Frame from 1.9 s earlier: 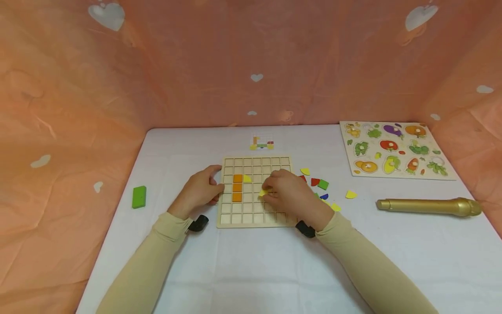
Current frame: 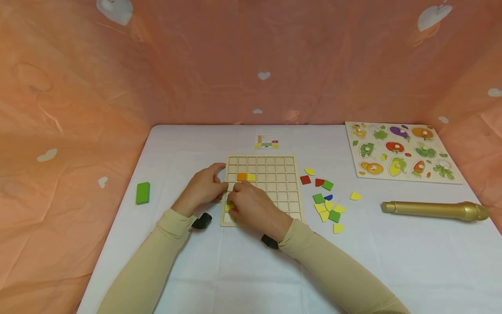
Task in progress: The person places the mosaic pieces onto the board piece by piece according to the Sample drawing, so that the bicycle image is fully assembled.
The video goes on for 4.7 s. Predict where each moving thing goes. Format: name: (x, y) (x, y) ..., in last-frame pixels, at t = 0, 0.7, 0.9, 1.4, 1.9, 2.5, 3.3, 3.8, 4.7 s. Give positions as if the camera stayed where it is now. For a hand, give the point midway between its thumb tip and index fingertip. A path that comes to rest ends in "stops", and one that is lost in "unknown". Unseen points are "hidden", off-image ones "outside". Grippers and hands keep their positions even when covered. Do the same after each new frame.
yellow quarter-circle tile: (320, 208) (320, 208) (320, 208) (320, 208) (320, 208) (320, 208) (319, 205) (315, 205) (261, 198)
right hand: (229, 207) (230, 207) (234, 207) (285, 209) (317, 211) (315, 211) (312, 208) (311, 207) (258, 199)

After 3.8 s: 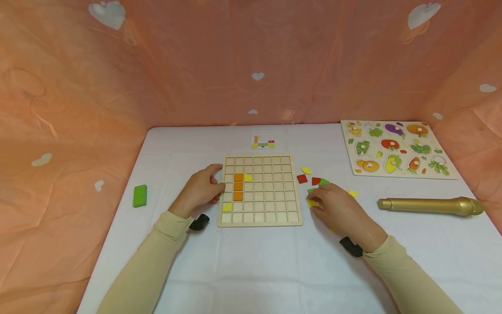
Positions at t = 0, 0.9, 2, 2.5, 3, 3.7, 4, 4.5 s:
yellow quarter-circle tile: (312, 203) (258, 197) (237, 206) stops
right hand: (308, 206) (255, 199) (236, 207) (235, 207) (234, 207) (273, 205) (312, 206) (321, 206)

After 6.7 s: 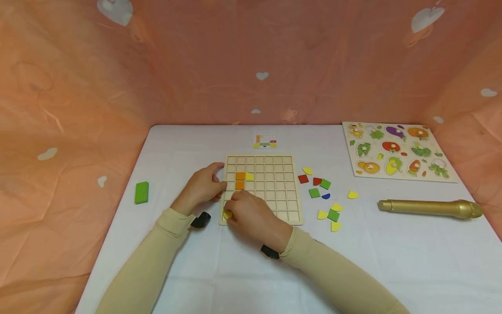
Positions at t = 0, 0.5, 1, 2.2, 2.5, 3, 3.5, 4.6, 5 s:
yellow quarter-circle tile: (337, 208) (337, 208) (337, 208) (337, 208) (337, 208) (337, 206) (334, 204) (266, 204) (240, 213)
right hand: (226, 216) (226, 217) (226, 216) (294, 208) (327, 209) (335, 208) (330, 207) (262, 207) (239, 216)

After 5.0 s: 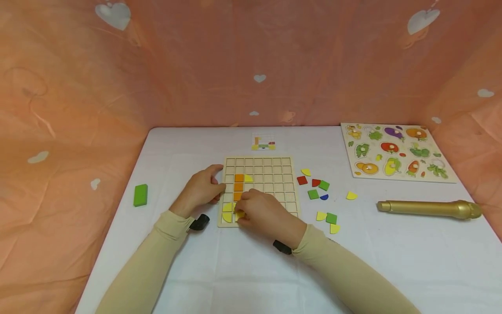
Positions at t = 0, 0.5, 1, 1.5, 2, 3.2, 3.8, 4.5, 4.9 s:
green square tile: (331, 219) (331, 219) (331, 219) (331, 219) (331, 219) (331, 218) (330, 215) (295, 202) (257, 202)
right hand: (238, 218) (236, 219) (236, 218) (236, 218) (241, 214) (332, 219) (328, 218) (295, 204) (255, 204)

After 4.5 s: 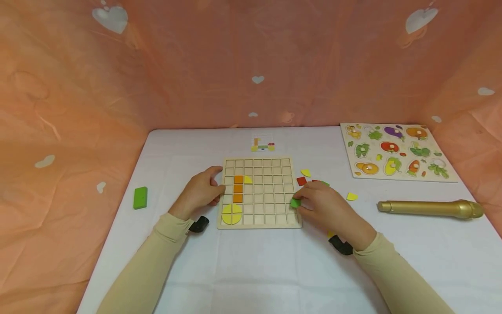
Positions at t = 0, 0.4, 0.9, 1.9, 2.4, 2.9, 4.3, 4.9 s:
green square tile: (295, 203) (257, 204) (249, 206) stops
right hand: (294, 205) (255, 206) (247, 208) (246, 209) (245, 210) (264, 198) (321, 187) (322, 188)

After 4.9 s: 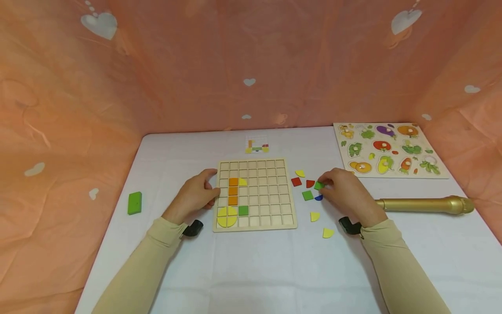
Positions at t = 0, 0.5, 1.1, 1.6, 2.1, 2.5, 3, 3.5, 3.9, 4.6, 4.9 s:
green square tile: (318, 186) (311, 187) (270, 197) (255, 208) stops
right hand: (316, 188) (309, 189) (269, 199) (253, 210) (251, 210) (251, 211) (251, 210) (251, 211) (261, 206) (305, 196) (305, 197)

